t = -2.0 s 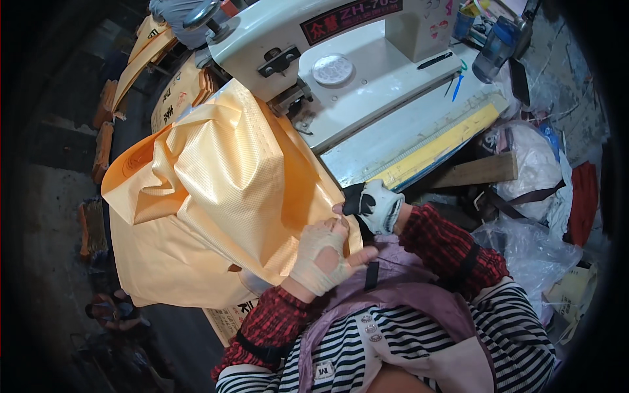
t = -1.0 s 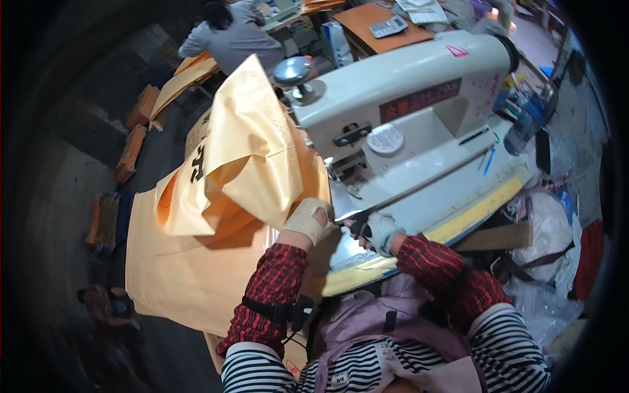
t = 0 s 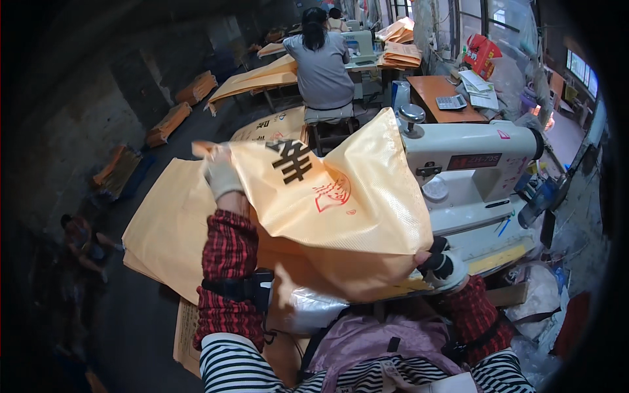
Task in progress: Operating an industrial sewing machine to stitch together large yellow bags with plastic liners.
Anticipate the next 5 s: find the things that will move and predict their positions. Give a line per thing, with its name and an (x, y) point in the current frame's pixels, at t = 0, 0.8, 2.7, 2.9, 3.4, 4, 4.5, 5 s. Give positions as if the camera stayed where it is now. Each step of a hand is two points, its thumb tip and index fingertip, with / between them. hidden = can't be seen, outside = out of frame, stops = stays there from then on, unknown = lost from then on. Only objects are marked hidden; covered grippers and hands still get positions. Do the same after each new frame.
yellow printed woven bag with plastic liner: (329, 201) (246, 271) (212, 350) (217, 353) (209, 349) (221, 335) stops
yellow printed woven bag with plastic liner: (177, 226) (177, 226) (177, 226) (177, 226) (177, 226) (177, 226) (249, 229) (237, 226)
left hand: (224, 156)/(227, 157) (164, 320)/(163, 317) outside outside outside (227, 351)/(221, 348) (318, 269)/(313, 267) (251, 248)/(254, 255)
right hand: (419, 256)/(409, 244) (369, 298)/(364, 287) (318, 314)/(320, 310) (325, 310)/(325, 305) (317, 308)/(320, 304) (326, 325)/(328, 322) (348, 328)/(340, 321) (324, 270)/(328, 268)

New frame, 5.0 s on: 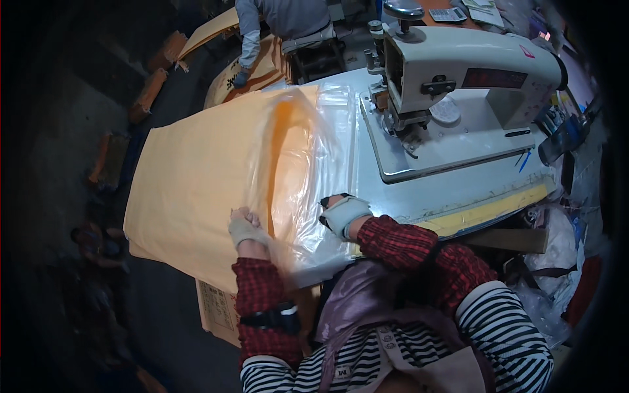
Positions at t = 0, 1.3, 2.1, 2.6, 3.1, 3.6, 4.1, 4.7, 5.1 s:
yellow printed woven bag with plastic liner: (216, 187) (234, 209) (240, 209) (232, 212) (251, 220) (230, 230) (249, 228) (257, 233) (257, 198)
left hand: (242, 205)/(246, 212) (167, 296)/(169, 295) (193, 330)/(190, 323) (209, 346)/(208, 344) (270, 310)/(260, 300) (223, 337)/(203, 329) (192, 336)/(199, 318) (165, 345)/(172, 336) (252, 85)/(247, 93)
right hand: (327, 217)/(332, 214) (312, 230)/(307, 223) (307, 159)/(306, 150) (278, 154)/(265, 144) (334, 207)/(327, 198) (337, 246)/(324, 239) (361, 240)/(350, 234) (376, 238)/(369, 235) (399, 297)/(390, 293)

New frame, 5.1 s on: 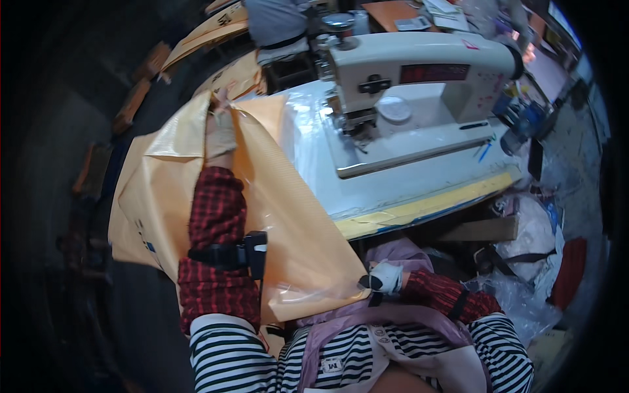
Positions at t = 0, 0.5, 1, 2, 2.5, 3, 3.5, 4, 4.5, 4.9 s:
yellow printed woven bag with plastic liner: (231, 201) (252, 191) (256, 177) (263, 185) (262, 173) (270, 163) (274, 149) (276, 150) (272, 145) (267, 171)
left hand: (222, 92)/(219, 100) (288, 99)/(291, 103) (312, 131)/(310, 128) (334, 301)/(340, 291) (319, 263)/(314, 255) (312, 232)/(311, 216) (294, 231)/(292, 226) (336, 243)/(329, 240) (341, 271)/(336, 268) (377, 280)/(373, 274)
right hand: (363, 287)/(355, 283) (381, 269)/(376, 257) (375, 254)/(375, 232) (358, 207)/(360, 173) (356, 202)/(355, 167) (356, 201)/(358, 167) (351, 185)/(358, 155) (349, 199)/(356, 174) (349, 208)/(354, 171) (344, 181)/(348, 175)

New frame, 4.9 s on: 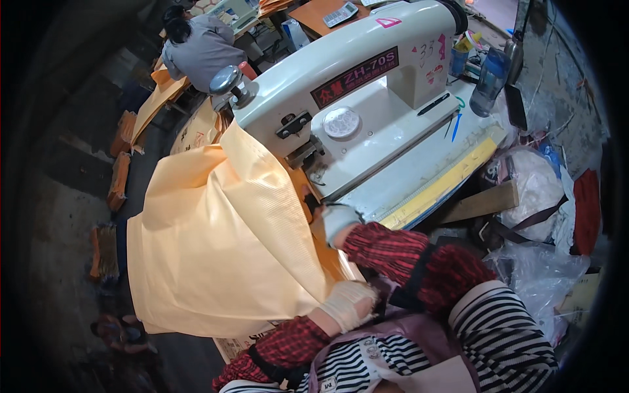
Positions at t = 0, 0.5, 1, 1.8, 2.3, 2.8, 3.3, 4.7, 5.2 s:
yellow printed woven bag with plastic liner: (236, 236) (234, 213) (250, 235) (249, 239) (250, 236) (255, 232) (256, 230) (193, 201) (157, 214)
left hand: (371, 305)/(366, 299) (282, 286)/(283, 284) (328, 287)/(331, 290) (320, 278)/(314, 269) (339, 267)/(329, 264) (348, 268)/(344, 266) (365, 326)/(357, 323) (255, 269)/(259, 259) (89, 227)/(87, 217)
right hand: (315, 216)/(319, 205) (338, 253)/(334, 220) (326, 232)/(331, 199) (366, 294)/(354, 292) (364, 298)/(360, 292) (359, 262)/(344, 253) (349, 275)/(354, 269) (269, 182)/(266, 178) (336, 211)/(326, 201)

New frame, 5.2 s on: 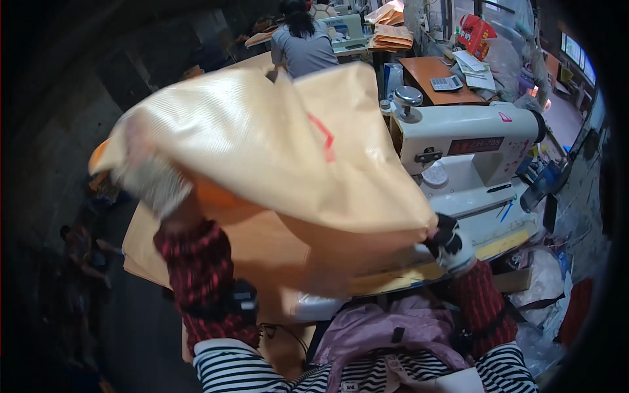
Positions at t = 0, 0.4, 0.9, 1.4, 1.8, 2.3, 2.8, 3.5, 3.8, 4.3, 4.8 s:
yellow printed woven bag with plastic liner: (280, 162) (249, 221) (247, 271) (285, 279) (294, 266) (265, 271) (240, 288) (233, 363) (232, 350) (231, 344) (231, 344)
yellow printed woven bag with plastic liner: (147, 251) (147, 251) (147, 251) (147, 251) (147, 251) (147, 251) (147, 251) (147, 251) (147, 251) (147, 251) (239, 231)
left hand: (168, 129)/(167, 119) (168, 282)/(167, 278) (193, 290)/(179, 278) (321, 245)/(323, 242) (304, 191)/(308, 179) (223, 353)/(218, 355) (272, 378)/(273, 380) outside outside (252, 365)/(249, 365) (325, 268)/(317, 267)
right hand: (429, 234)/(417, 224) (355, 336)/(350, 324) (379, 276)/(375, 257) (380, 283)/(375, 278) (411, 242)/(414, 240) (388, 251)/(388, 250) (384, 260)/(384, 258) (308, 318)/(317, 313) (330, 303)/(333, 298) (326, 306)/(328, 301) (355, 325)/(346, 320)

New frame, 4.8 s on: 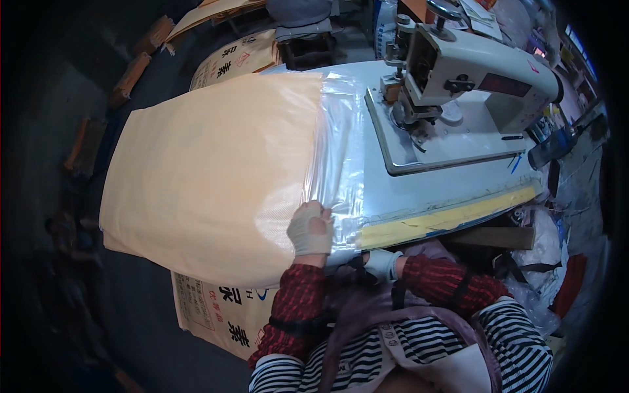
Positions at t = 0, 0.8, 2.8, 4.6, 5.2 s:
yellow printed woven bag with plastic liner: (221, 177) (224, 173) (211, 236) (259, 206) (289, 183)
left hand: (329, 213)/(319, 213) (226, 193)/(231, 203) (280, 294)/(267, 281) (246, 47)/(239, 54) (340, 100)/(341, 98)
right hand: (361, 277)/(350, 272) (350, 237)/(349, 231) (310, 167)/(309, 153) (400, 285)/(391, 280) (425, 263)/(422, 245)

